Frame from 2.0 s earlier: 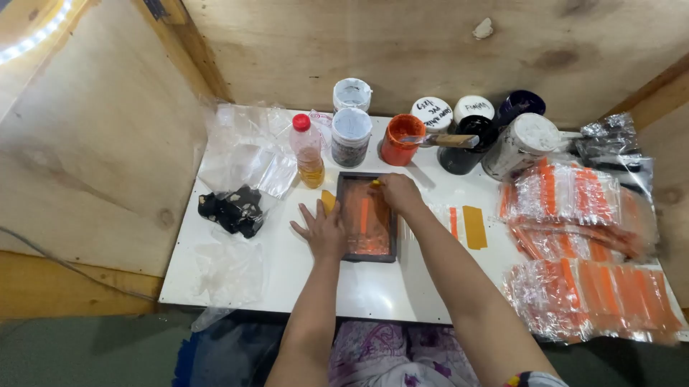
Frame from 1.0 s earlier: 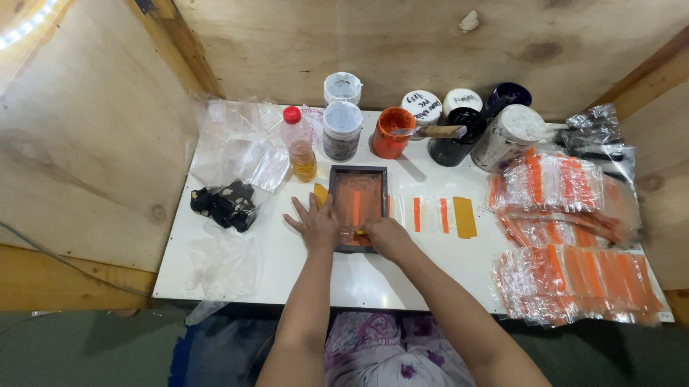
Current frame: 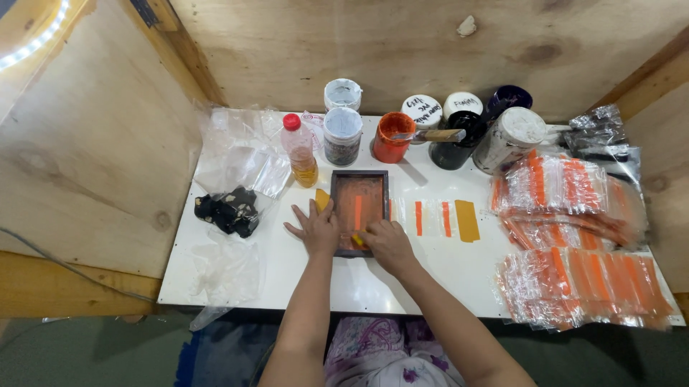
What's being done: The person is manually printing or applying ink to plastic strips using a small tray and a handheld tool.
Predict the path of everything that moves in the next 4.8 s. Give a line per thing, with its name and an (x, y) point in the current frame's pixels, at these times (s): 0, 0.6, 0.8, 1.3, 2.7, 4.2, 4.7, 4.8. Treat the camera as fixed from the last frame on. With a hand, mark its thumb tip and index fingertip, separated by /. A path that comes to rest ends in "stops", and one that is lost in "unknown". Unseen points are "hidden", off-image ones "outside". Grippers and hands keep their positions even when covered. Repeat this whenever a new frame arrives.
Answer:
small yellow squeegee: (358, 240) (353, 240) (352, 232) (354, 239) (358, 185) (352, 234) stops
right hand: (366, 239)/(362, 235) (363, 235)/(357, 236) (361, 235)/(353, 233) (364, 240)/(356, 238) (365, 186)/(358, 186) (361, 237)/(354, 237) stops

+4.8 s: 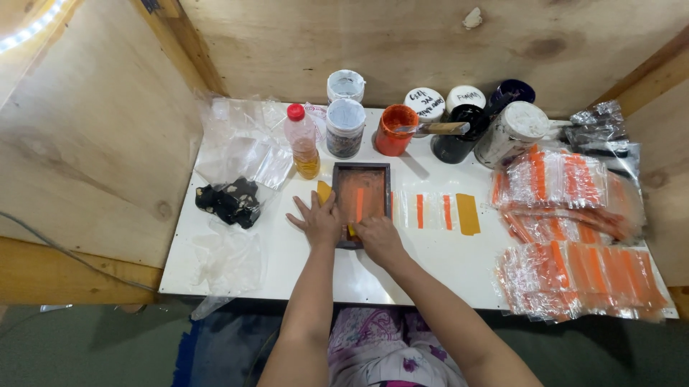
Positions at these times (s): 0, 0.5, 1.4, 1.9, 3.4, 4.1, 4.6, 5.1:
small yellow squeegee: (352, 230) (354, 226) (359, 226) (366, 197) (360, 179) (355, 211) (353, 231) (360, 240)
left hand: (333, 207)/(333, 194) (333, 208)/(333, 195) (333, 208)/(334, 195) (333, 207)/(334, 196) (333, 208)/(334, 196) (333, 209)/(335, 197) (333, 209)/(335, 197) (322, 207)/(311, 196)
right hand: (364, 232)/(357, 230) (361, 228)/(355, 225) (364, 229)/(359, 226) (365, 199)/(362, 197) (367, 181)/(361, 180) (357, 223)/(361, 219) (364, 235)/(360, 238) (366, 237)/(373, 220)

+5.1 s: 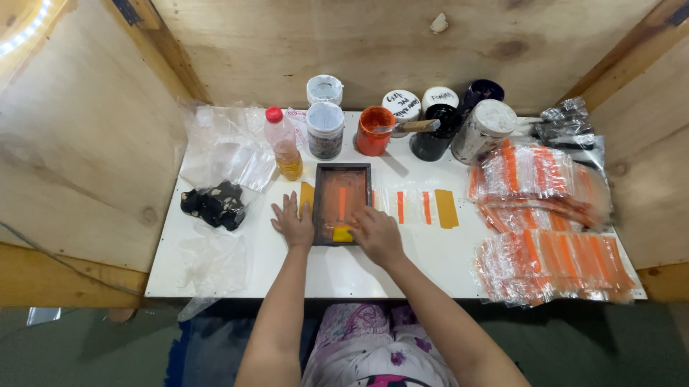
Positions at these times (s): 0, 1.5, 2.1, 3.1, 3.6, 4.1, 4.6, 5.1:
small yellow squeegee: (342, 233) (341, 231) (338, 230) (331, 242) (281, 269) (271, 271) stops
dark-framed printing screen: (342, 204) (343, 202) (341, 201) (337, 211) (285, 235) (274, 238) stops
left hand: (304, 203)/(294, 193) (320, 209)/(312, 200) (315, 207)/(308, 199) (311, 216)/(305, 207) (258, 245)/(250, 233) (215, 259)/(187, 259) (232, 218)/(204, 203) (226, 218)/(206, 210)
right hand: (347, 229)/(354, 212) (377, 227)/(381, 219) (375, 226)/(380, 219) (373, 228)/(380, 219) (376, 229)/(387, 214) (376, 228)/(386, 216) (376, 228)/(386, 218) (272, 226)/(266, 203)

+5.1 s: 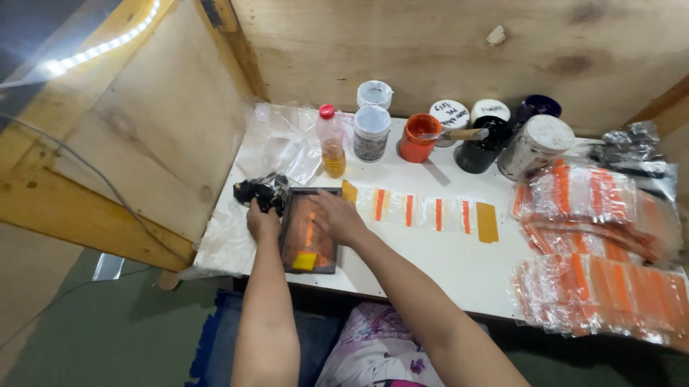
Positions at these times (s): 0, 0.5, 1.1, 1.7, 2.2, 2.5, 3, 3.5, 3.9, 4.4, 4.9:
black patterned rag: (262, 192) (272, 189) (352, 215) (440, 263) (435, 271) (439, 277) (445, 279) (440, 276) (459, 274) (452, 273) (445, 275)
left hand: (272, 208)/(255, 199) (274, 209)/(275, 207) (351, 209)/(349, 213) (431, 245)/(427, 249) (416, 251)/(415, 243) (438, 251)/(441, 247) (448, 251)/(447, 249) (426, 245)/(434, 238) (443, 257)/(446, 251) (447, 256)/(428, 228) (444, 255)/(426, 230)
right hand: (314, 219)/(310, 197) (284, 195)/(289, 197) (355, 223)/(352, 234) (442, 242)/(441, 241) (452, 252)/(450, 251) (445, 252)/(446, 242) (453, 245)/(450, 237) (451, 265)/(450, 263) (485, 234)/(470, 240) (444, 229)/(437, 221) (435, 245)/(417, 233)

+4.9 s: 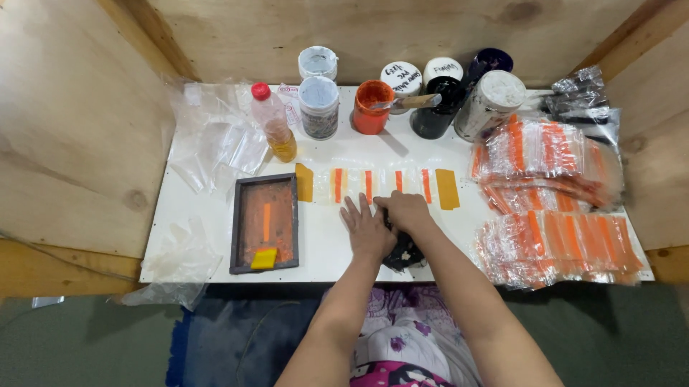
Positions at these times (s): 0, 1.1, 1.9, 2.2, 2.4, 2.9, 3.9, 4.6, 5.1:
black patterned rag: (403, 245) (396, 244) (400, 243) (397, 247) (396, 247) (387, 237) (431, 248) (430, 253) (429, 243)
left hand: (399, 226)/(380, 202) (390, 226)/(380, 204) (391, 225)/(377, 202) (391, 226)/(369, 204) (392, 227)/(368, 204) (383, 225)/(375, 205) (431, 235)/(413, 201) (434, 235)/(414, 202) (432, 227)/(415, 204)
right hand: (390, 216)/(372, 205) (383, 199)/(372, 182) (376, 197)/(361, 190) (373, 216)/(353, 201) (370, 211)/(354, 196) (365, 190)/(356, 182) (419, 193)/(416, 186) (417, 201)/(402, 188) (423, 183)/(408, 173)

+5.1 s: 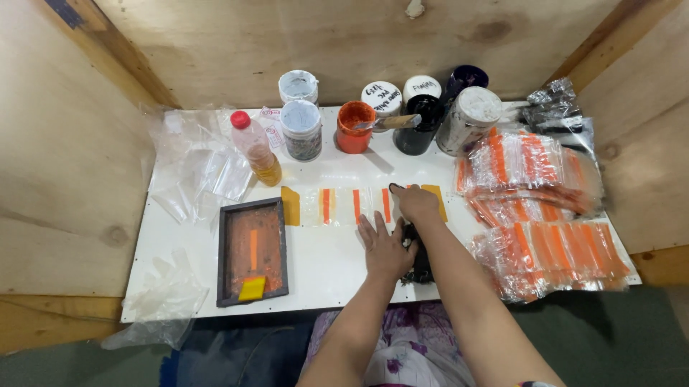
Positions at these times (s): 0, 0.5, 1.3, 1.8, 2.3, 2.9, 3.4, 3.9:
black patterned rag: (418, 258) (420, 264) (404, 253) (429, 249) (384, 264) (365, 261) stops
left hand: (418, 243)/(400, 220) (416, 246)/(394, 222) (404, 244)/(397, 221) (419, 244)/(399, 216) (366, 259)/(357, 232) (356, 250)/(340, 223) stops
right hand: (408, 198)/(392, 188) (389, 232)/(374, 215) (388, 208)/(374, 192) (445, 204)/(445, 193) (375, 215)/(372, 205) (349, 209)/(342, 207) (348, 230)/(337, 227) (347, 215)/(328, 203)

